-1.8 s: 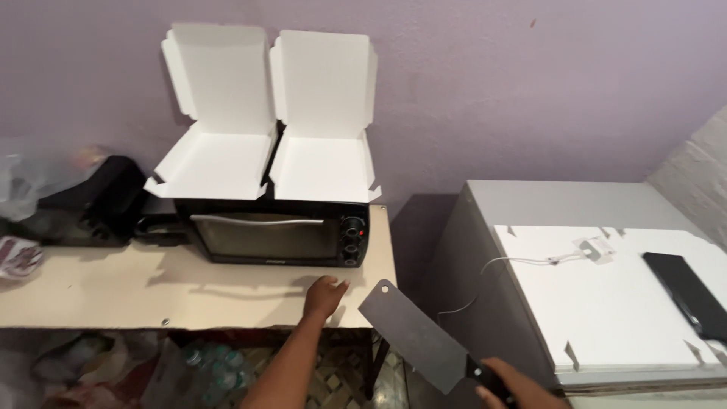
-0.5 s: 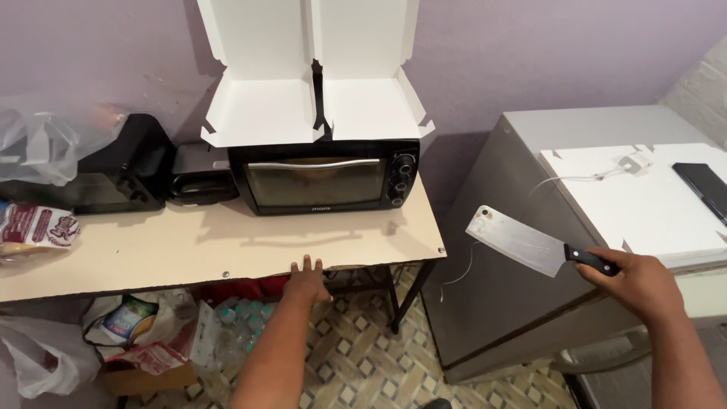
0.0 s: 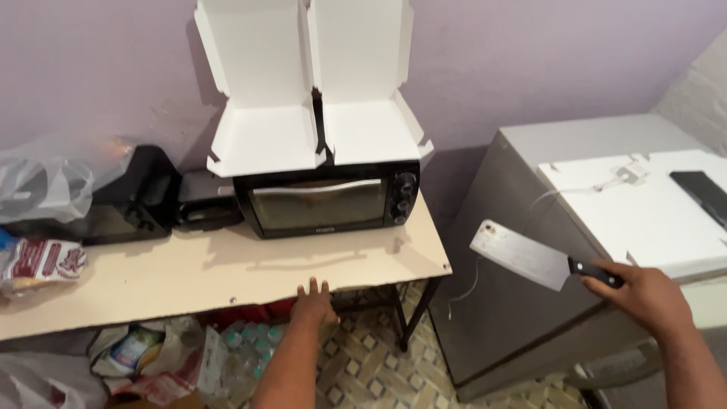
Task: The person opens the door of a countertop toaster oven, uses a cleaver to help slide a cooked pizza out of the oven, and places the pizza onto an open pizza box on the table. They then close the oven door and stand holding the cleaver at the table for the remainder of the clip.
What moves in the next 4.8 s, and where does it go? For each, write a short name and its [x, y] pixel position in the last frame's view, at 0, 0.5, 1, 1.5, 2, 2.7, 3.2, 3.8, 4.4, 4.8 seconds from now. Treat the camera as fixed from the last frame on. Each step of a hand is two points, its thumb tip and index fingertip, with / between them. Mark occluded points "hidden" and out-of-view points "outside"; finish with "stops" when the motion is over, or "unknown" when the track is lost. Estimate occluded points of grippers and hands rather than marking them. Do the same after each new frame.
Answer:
steel cleaver with black handle: [536, 260] [536, 259] [534, 259] [535, 260] [530, 251] [454, 301] [450, 298] [447, 295] [381, 301] [337, 277]
left hand: [339, 321]/[325, 279] [337, 322]/[325, 278] [335, 323]/[324, 277] [333, 323]/[321, 277] [335, 329]/[320, 277] [335, 326]/[322, 279] [336, 324]/[322, 279] [335, 326]/[323, 280] [398, 332]/[403, 337] [351, 301]/[353, 304]
right hand: [587, 285]/[596, 270] [586, 284]/[596, 271] [585, 284]/[595, 270] [584, 286]/[595, 273] [580, 277]/[592, 260] [470, 329]/[480, 316] [467, 326]/[477, 317] [458, 329]/[469, 326] [401, 343]/[401, 331] [453, 270]/[453, 268]

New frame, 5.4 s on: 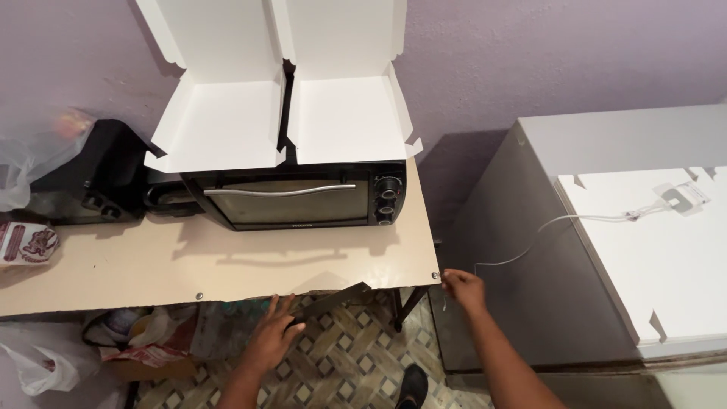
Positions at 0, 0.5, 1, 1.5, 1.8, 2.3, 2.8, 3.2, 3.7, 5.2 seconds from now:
steel cleaver with black handle: [326, 304] [315, 275] [317, 278] [319, 281] [321, 281] [319, 283] stops
left hand: [303, 323]/[295, 325] [302, 304]/[297, 298] [302, 309]/[299, 307] [300, 310]/[295, 301] [304, 311]/[300, 298] [303, 309]/[302, 301] [299, 312]/[298, 306] [300, 312]/[297, 305] [297, 312]/[295, 298] [297, 312]/[292, 299]
right hand: [447, 274]/[445, 271] [427, 277]/[415, 271] [409, 306]/[400, 279] [411, 305]/[406, 285] [411, 308]/[406, 282] [410, 304]/[408, 283] [412, 300]/[408, 286] [418, 305]/[412, 291] [454, 281]/[450, 271] [393, 287]/[412, 251]

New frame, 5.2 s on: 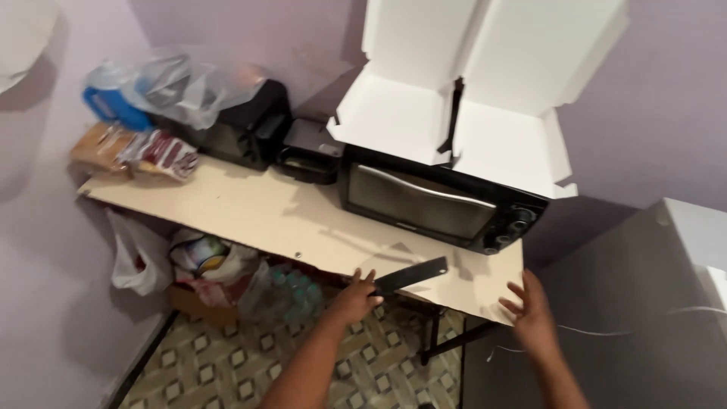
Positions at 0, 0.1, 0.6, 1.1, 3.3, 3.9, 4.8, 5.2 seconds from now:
steel cleaver with black handle: [401, 279] [403, 279] [393, 283] [388, 282] hidden hidden [399, 301] [396, 297]
left hand: [381, 298]/[375, 285] [380, 299]/[373, 293] [373, 302]/[370, 285] [378, 299]/[370, 303] unknown
right hand: [494, 306]/[519, 281] [455, 330]/[467, 310] [524, 282]/[530, 271] [531, 258]/[543, 252] [280, 214]/[309, 194] [484, 323]/[494, 334] [511, 269]/[522, 255] [513, 259]/[523, 253]

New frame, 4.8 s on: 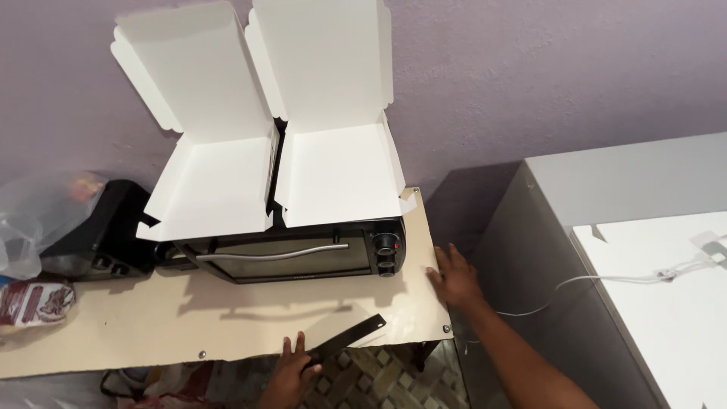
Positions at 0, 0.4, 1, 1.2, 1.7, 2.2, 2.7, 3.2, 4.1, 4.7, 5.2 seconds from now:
steel cleaver with black handle: [338, 342] [335, 338] [335, 341] [334, 346] [331, 340] [317, 364] [274, 358] [274, 354] [275, 347] [272, 359] [310, 365]
left hand: [319, 364]/[310, 367] [318, 362]/[308, 365] [319, 366]/[306, 375] [319, 372]/[306, 382] [315, 368]/[302, 379] [291, 385]/[285, 384] [248, 367]/[243, 339] unknown
right hand: [428, 268]/[438, 247] [428, 257]/[440, 245] [429, 249]/[453, 233] [413, 242]/[423, 221] [448, 254]/[456, 266] [360, 401]/[381, 347] [384, 372]/[388, 336] [371, 373]/[372, 324] [346, 399]/[359, 334] [351, 401]/[362, 336] [372, 386]/[375, 344]

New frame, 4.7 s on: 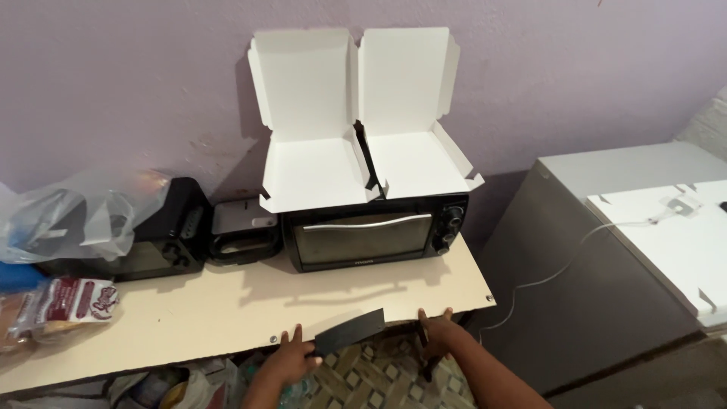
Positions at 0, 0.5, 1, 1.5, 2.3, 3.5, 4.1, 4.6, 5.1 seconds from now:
steel cleaver with black handle: [340, 336] [383, 333] [322, 319] [323, 333] [327, 337] [325, 344] stops
left hand: [322, 357]/[314, 354] [361, 359]/[356, 359] [312, 343]/[293, 342] [315, 357]/[293, 358] [316, 362]/[296, 362] [318, 372]/[296, 376] [318, 375]/[296, 378] [317, 375]/[296, 378] [317, 366]/[295, 374]
right hand: [427, 358]/[423, 307] [424, 361]/[417, 328] [437, 347]/[426, 301] [441, 349]/[426, 304] [439, 337]/[425, 302] [428, 351]/[423, 300] [430, 347]/[424, 300] [431, 348]/[424, 300] [440, 324]/[424, 298]

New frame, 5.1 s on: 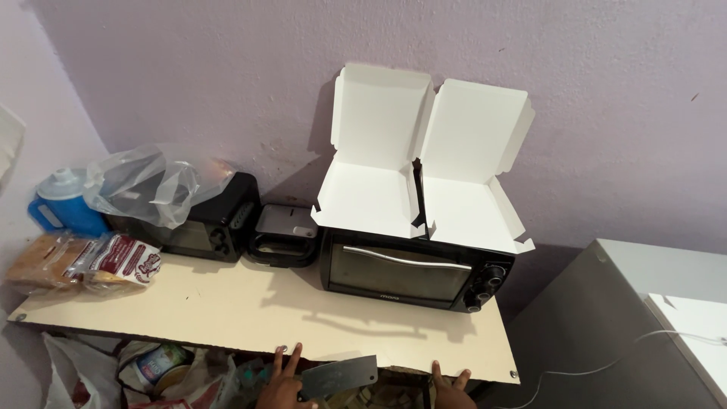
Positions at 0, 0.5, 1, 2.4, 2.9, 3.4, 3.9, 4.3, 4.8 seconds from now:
steel cleaver with black handle: [329, 378] [329, 378] [310, 357] outside [429, 384] [394, 357] [388, 371] [396, 363] [403, 357]
left hand: [314, 398]/[290, 400] [313, 402]/[290, 403] [322, 385]/[306, 403] [376, 242]/[371, 259] [380, 248]/[373, 265] stops
right hand: [449, 396]/[439, 361] [441, 406]/[439, 363] outside/[442, 359] outside outside [421, 387]/[430, 379] [418, 395]/[424, 374] [423, 388]/[440, 357] [429, 386]/[443, 353]

